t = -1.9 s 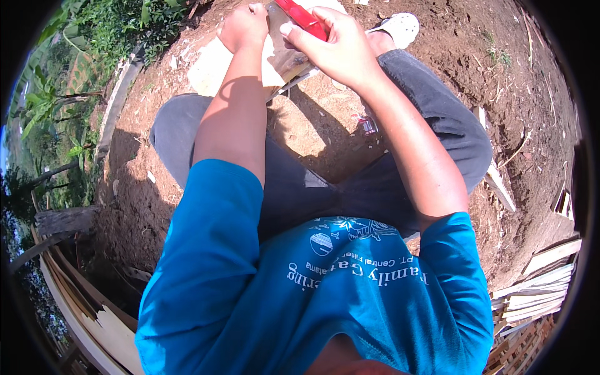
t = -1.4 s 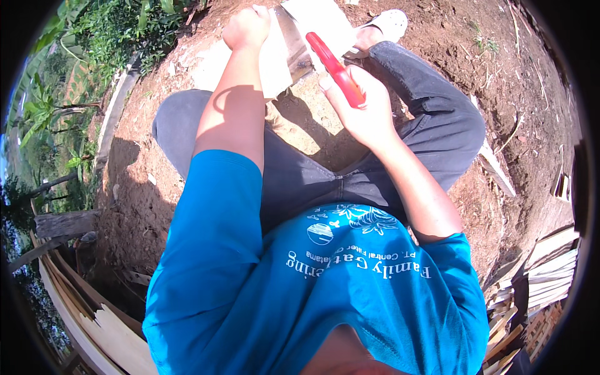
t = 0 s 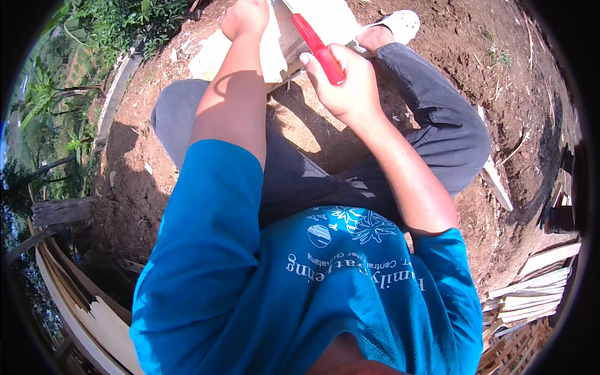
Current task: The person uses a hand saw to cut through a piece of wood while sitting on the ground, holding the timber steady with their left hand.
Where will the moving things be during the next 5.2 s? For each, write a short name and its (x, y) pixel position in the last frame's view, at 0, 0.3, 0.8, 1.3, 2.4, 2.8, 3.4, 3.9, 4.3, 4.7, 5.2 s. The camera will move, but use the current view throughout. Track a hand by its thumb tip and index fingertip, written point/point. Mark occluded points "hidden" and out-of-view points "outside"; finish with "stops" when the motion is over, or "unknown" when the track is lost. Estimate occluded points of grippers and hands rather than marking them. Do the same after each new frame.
hand saw with red handle: (298, 21) (324, 44) (302, 11) (290, 6) (316, 32) (292, 10) (307, 11) (305, 18) (318, 32) (307, 11) (306, 22)
stack of pale wooden sheets: (274, 37) (277, 44) (284, 36) (279, 29) (283, 41) (285, 35) (287, 38) (281, 40) (281, 34) (289, 43) (289, 39)
left hand: (261, 0)/(259, 10) (269, 2)/(268, 11) (277, 2)/(276, 10) outside/(275, 1) outside/(279, 7) outside/(270, 4) outside/(270, 1) outside/(270, 6) outside/(272, 5) outside/(278, 1) outside/(276, 1)
right hand: (306, 63)/(327, 76) (335, 87)/(348, 100) (299, 28)/(314, 41) (314, 41)/(304, 25) (339, 73)/(328, 62) (309, 39)/(300, 30) (285, 7)/(282, 2) (318, 39)/(308, 31) (334, 71)/(326, 63) (292, 6)/(293, 2) (301, 17)/(296, 9)

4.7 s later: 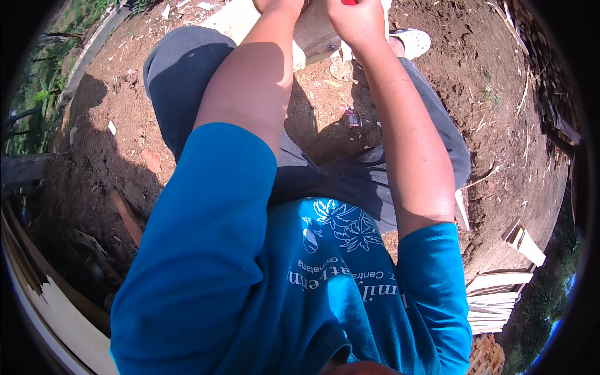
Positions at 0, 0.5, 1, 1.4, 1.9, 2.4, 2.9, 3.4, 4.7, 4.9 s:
hand saw with red handle: (349, 2) (340, 11) (380, 77) (384, 62) outside (352, 18) outside (373, 59) (398, 82) (388, 48)
stack of pale wooden sheets: (302, 26) (303, 22) (295, 17) (294, 17) (290, 21) (286, 21) (274, 23) (287, 20) stops
right hand: outside (337, 5)/outside (375, 129)/(371, 119) (384, 113)/(379, 103) (331, 19)/(323, 7) (357, 58)/(350, 46) (322, 23)/(315, 10) (376, 116)/(371, 100) (401, 143)/(396, 134) (394, 101)/(387, 90)

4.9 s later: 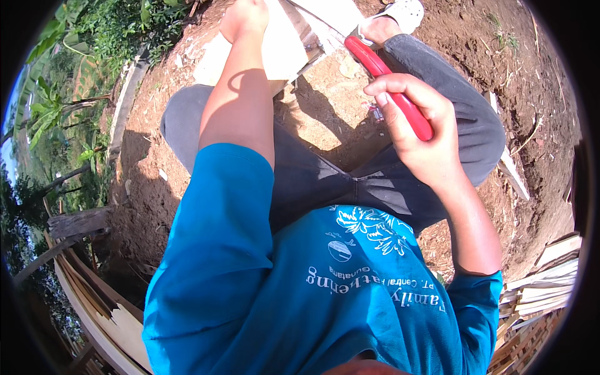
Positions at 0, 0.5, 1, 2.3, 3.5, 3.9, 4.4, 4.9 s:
hand saw with red handle: (352, 42) (292, 8) (290, 45) (339, 97) (332, 85) (340, 90) (336, 76) (333, 72)
stack of pale wooden sheets: (279, 39) (276, 52) (278, 92) (310, 76) (308, 67) (304, 67) (300, 59) (299, 49)
left hand: outside/(257, 11) outside/(263, 10) (278, 8)/(273, 21) (308, 70)/(298, 63) (298, 7)/(300, 17) (296, 6)/(292, 20) outside/(280, 7) outside
right hand: (380, 95)/(368, 87) (295, 49)/(286, 36) (260, 67)/(253, 42) (328, 172)/(329, 166) (316, 161)/(319, 153) (338, 165)/(340, 158) (336, 152)/(346, 144) (342, 131)/(331, 126)

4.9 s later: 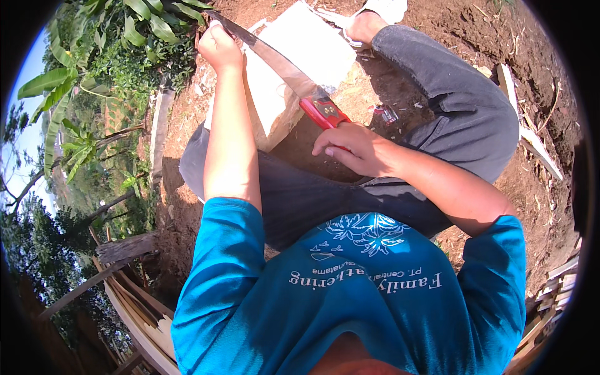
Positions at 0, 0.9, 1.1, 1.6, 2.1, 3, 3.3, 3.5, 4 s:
hand saw with red handle: (311, 97) (373, 52) outside outside (484, 47) (486, 72) (503, 77) (500, 82) (464, 85)
stack of pale wooden sheets: (283, 75) (269, 64) (268, 67) (280, 64) (283, 80) (261, 42) (285, 67) (283, 73) (291, 80)
left hand: (219, 23)/(230, 35) (241, 60)/(225, 58) (239, 61)/(224, 63) (299, 27)/outside (324, 45)/(313, 10) (179, 31)/(184, 55) (211, 60)/(213, 77) (204, 70)/(208, 68) (222, 58)/(220, 54)
right hand: (333, 153)/(321, 151) (392, 127)/(378, 100) (478, 46)/(467, 6) (455, 12)/outside (494, 21)/(484, 5) (501, 38)/(483, 20) (492, 59)/(483, 28) (478, 73)/(464, 31) (448, 61)/(426, 20)

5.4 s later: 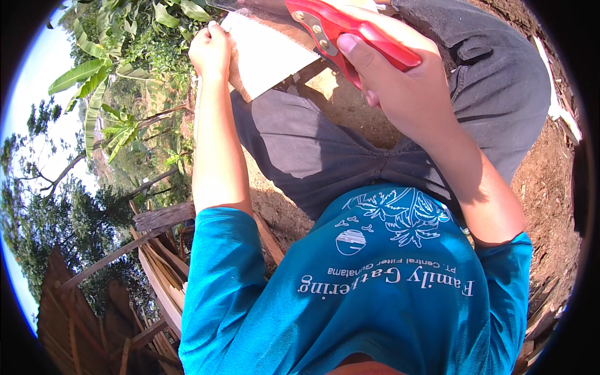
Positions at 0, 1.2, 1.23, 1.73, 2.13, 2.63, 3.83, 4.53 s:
hand saw with red handle: (302, 17) (250, 26) (250, 25) (252, 26) (268, 42) (297, 22) (300, 32) (295, 34)
stack of pale wooden sheets: (281, 47) (268, 49) (268, 47) (262, 49) (276, 44) (303, 45) (297, 48) (293, 52)
left hand: (214, 23)/(223, 35) (208, 25)/(209, 34) (207, 23)/(208, 34) (201, 24)/(204, 34) (204, 13)/(210, 25) outside/(241, 12) (246, 4)/(244, 20) outside/(245, 15)
right hand: (344, 36)/(333, 26) (275, 54)/(273, 54) (278, 55)/(274, 54) (275, 45)/(277, 46) (282, 51)/(292, 62) outside (321, 16)/(316, 13) outside/(286, 4)

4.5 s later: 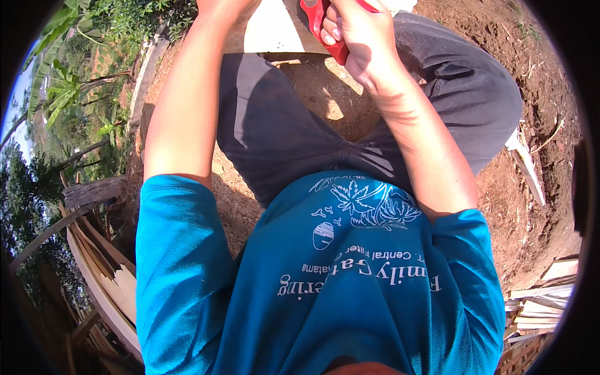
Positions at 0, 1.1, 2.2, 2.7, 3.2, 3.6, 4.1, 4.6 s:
hand saw with red handle: (312, 7) (336, 29) (359, 53) (320, 12) (344, 35) (311, 16) (365, 50) (309, 17)
stack of pale wooden sheets: (286, 26) (297, 25) (297, 27) (287, 28) (288, 30) (285, 29) (297, 32) (281, 27)
right hand: outside (359, 42)/(349, 17) (393, 75)/(388, 46) (357, 9)/(345, 2) (368, 39)/(363, 30) (352, 2)/(342, 4) (393, 62)/(387, 38) outside

